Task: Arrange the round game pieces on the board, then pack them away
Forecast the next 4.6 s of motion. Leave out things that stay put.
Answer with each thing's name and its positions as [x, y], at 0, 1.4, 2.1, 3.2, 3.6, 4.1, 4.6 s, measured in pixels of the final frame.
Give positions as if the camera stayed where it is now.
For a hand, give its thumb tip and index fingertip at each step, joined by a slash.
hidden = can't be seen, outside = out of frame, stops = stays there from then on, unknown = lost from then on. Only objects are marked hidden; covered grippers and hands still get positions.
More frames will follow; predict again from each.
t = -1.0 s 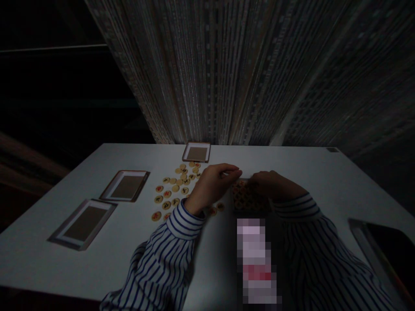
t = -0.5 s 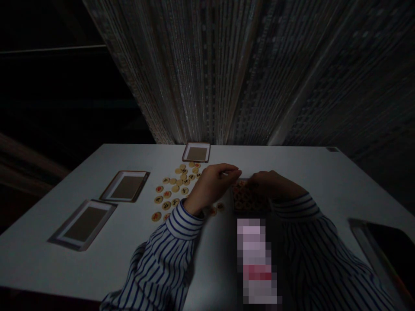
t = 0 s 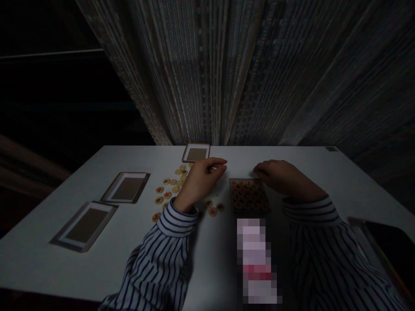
round wooden chess piece: hidden [204, 177] hidden [217, 164] [232, 168] [242, 173] [243, 172]
left hand: [226, 168]/[227, 163] [194, 156]/[196, 152] [206, 176]/[209, 173] [219, 168]/[220, 156] [234, 174]/[233, 160] [243, 182]/[245, 167] [242, 177]/[243, 168]
right hand: [259, 173]/[255, 174] [232, 167]/[226, 165] [235, 170]/[228, 168] [247, 167]/[241, 163] [254, 171]/[248, 170] [249, 173]/[246, 172] [252, 173]/[247, 174]

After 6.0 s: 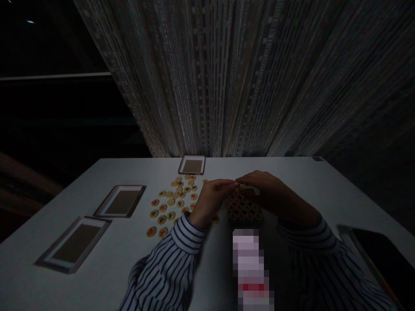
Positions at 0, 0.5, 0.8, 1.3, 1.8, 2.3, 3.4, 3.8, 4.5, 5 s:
left hand: [238, 186]/[237, 183] [231, 182]/[231, 179] [230, 181]/[229, 179] [229, 181]/[229, 179] [229, 181]/[229, 180] [229, 180]/[230, 180] [224, 177]/[225, 177] [221, 176]/[221, 175] [191, 162]/[191, 162] [181, 182]/[180, 180]
right hand: [239, 192]/[234, 183] [242, 193]/[237, 186] [241, 196]/[238, 193] [239, 197]/[240, 198] [239, 197]/[241, 198] [239, 198]/[241, 199] [248, 188]/[244, 187] [249, 187]/[245, 189] [237, 182]/[235, 183] [224, 189]/[222, 187]

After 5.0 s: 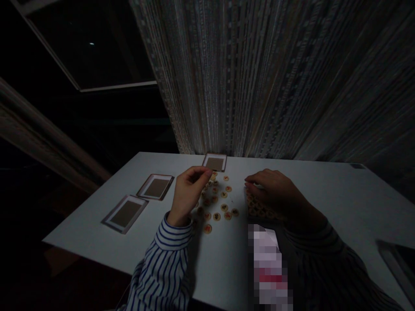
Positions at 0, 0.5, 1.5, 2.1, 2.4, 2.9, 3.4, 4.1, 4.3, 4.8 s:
round wooden chess piece: [217, 217] [217, 217] [219, 213] [217, 204] [228, 196] [254, 179] [260, 181] [262, 175] stops
left hand: [212, 172]/[210, 171] [218, 202]/[218, 198] [220, 218]/[221, 208] [220, 207]/[218, 199] [230, 199]/[229, 190] [254, 183]/[255, 170] [259, 188]/[263, 174] [261, 181]/[258, 176] [262, 180]/[260, 176] [259, 182]/[264, 179]
right hand: [247, 184]/[245, 183] [247, 189]/[245, 188] [243, 198]/[240, 197] [245, 199]/[242, 197] [254, 195]/[252, 195] [269, 183]/[265, 185] [265, 181]/[264, 182] [266, 177]/[265, 177] stops

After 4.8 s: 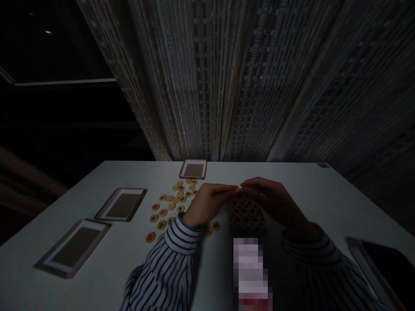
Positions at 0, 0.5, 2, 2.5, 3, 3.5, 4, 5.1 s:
left hand: [237, 194]/[242, 189] [236, 191]/[237, 189] [234, 193]/[237, 190] [225, 190]/[226, 181] [222, 189]/[224, 182] stops
right hand: [242, 190]/[240, 189] [242, 192]/[239, 190] [237, 199]/[232, 189] [236, 200]/[234, 194] [234, 203]/[234, 202] [231, 201]/[234, 203] [232, 204]/[232, 203] [235, 207]/[234, 208]

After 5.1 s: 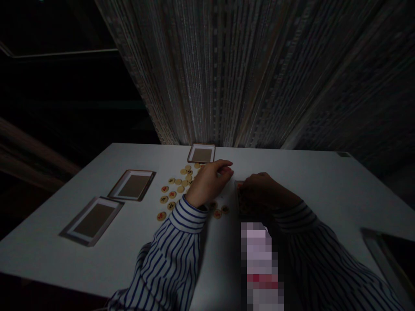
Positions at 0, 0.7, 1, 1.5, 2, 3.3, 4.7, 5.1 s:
round wooden chess piece: hidden [214, 205] [215, 203] [216, 200] [217, 197] [247, 175] [244, 174] [244, 174]
left hand: [231, 171]/[233, 164] [212, 196]/[220, 194] [212, 205]/[220, 199] [211, 207]/[217, 206] [216, 201]/[220, 194] [246, 183]/[247, 174] [242, 172]/[246, 171] [242, 172]/[245, 173]
right hand: [245, 192]/[243, 193] [247, 188]/[244, 186] [246, 189]/[241, 187] [238, 194]/[235, 193] [242, 190]/[238, 188] [252, 176]/[250, 177] [245, 179]/[242, 172] [245, 179]/[242, 171]

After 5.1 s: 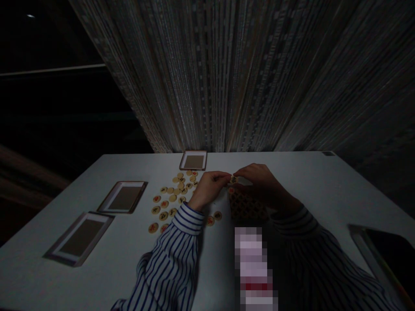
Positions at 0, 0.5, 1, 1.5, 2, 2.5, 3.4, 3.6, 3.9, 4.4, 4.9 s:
left hand: [231, 178]/[235, 178] [225, 174]/[226, 171] [221, 175]/[223, 172] [219, 175]/[222, 172] [219, 174]/[221, 171] [218, 174]/[220, 171] [218, 174]/[219, 170] [218, 174]/[220, 171] [218, 174]/[220, 170] [216, 172]/[217, 169] [218, 186]/[220, 181]
right hand: [235, 184]/[232, 177] [236, 188]/[234, 180] [235, 190]/[233, 186] [235, 189]/[232, 186] [235, 189]/[232, 187] [235, 189]/[233, 187] [235, 190]/[233, 188] [235, 190]/[232, 188] [234, 190]/[233, 188] [238, 186]/[236, 182] [262, 193]/[257, 186]

